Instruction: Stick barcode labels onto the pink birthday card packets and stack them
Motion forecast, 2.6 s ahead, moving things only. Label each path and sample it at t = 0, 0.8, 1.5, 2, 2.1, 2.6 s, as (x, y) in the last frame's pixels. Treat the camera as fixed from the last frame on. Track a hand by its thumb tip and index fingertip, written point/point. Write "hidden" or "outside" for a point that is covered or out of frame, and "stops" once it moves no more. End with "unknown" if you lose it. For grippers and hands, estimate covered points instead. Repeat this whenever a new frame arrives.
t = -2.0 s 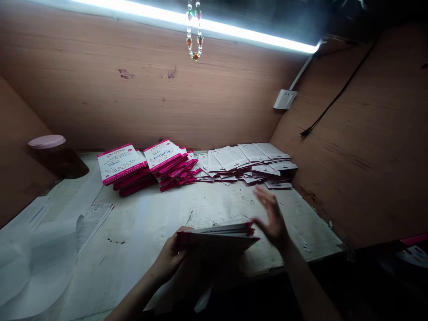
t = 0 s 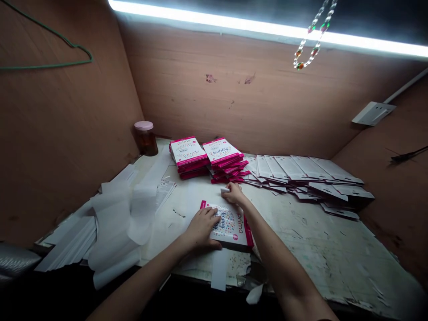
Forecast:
white paper strip: (221, 245) (222, 248) (223, 224) (225, 222) (224, 224) (225, 226)
left hand: (222, 251)/(223, 219) (221, 242)/(224, 219) (214, 231)/(223, 209) (222, 235)/(225, 209) stops
right hand: (224, 194)/(226, 188) (229, 260)/(223, 260) (223, 218)/(226, 220) (220, 219)/(222, 219) (220, 218)/(223, 219) (178, 293)/(173, 300)

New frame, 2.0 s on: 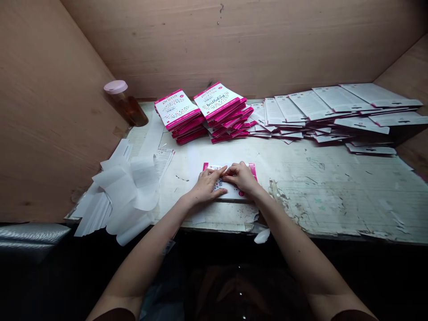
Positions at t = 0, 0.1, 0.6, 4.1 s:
left hand: (227, 192)/(227, 167) (227, 191)/(227, 167) (226, 191)/(226, 166) (267, 192)/(244, 158)
right hand: (223, 178)/(225, 178) (224, 176)/(227, 177) (185, 245)/(182, 250) (388, 185)/(366, 177)

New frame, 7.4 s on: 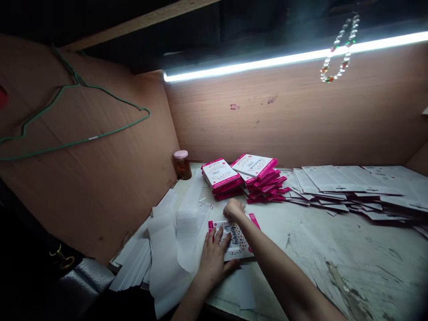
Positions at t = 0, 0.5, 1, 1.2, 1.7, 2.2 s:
white paper strip: (242, 263) (233, 246) (245, 271) (244, 271) (234, 239) (233, 242)
left hand: (239, 262)/(231, 235) (237, 258)/(228, 228) (240, 264)/(238, 236) (239, 262)/(239, 237) (229, 243)/(236, 235) (234, 247)/(231, 225)
right hand: (223, 202)/(227, 200) (233, 239)/(226, 235) (249, 292)/(242, 288) (246, 281)/(238, 279) (237, 241)/(238, 244) (228, 247)/(225, 246)

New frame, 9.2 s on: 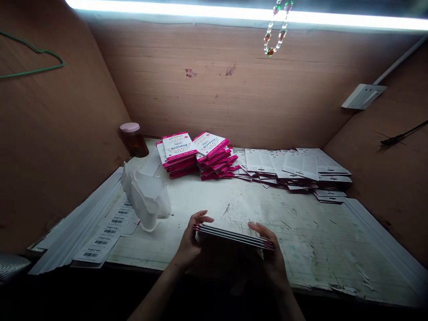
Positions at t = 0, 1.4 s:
left hand: (213, 237)/(206, 214) (210, 238)/(210, 233)
right hand: (253, 245)/(255, 227) (326, 182)/(318, 174)

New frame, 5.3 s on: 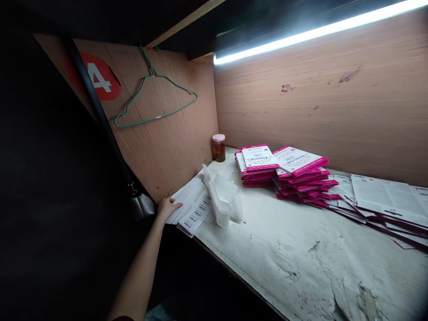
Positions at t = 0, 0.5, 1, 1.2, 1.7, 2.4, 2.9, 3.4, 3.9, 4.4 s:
bunch of white paper strips: (184, 198) (198, 210) (226, 234) (296, 297) (294, 303) (284, 281) (280, 274) (263, 266) (269, 254) (257, 249)
white paper strip: hidden hidden hidden hidden hidden (365, 290) (364, 281) stops
white paper strip: hidden hidden hidden hidden hidden hidden hidden (309, 272) (313, 290) (313, 290)

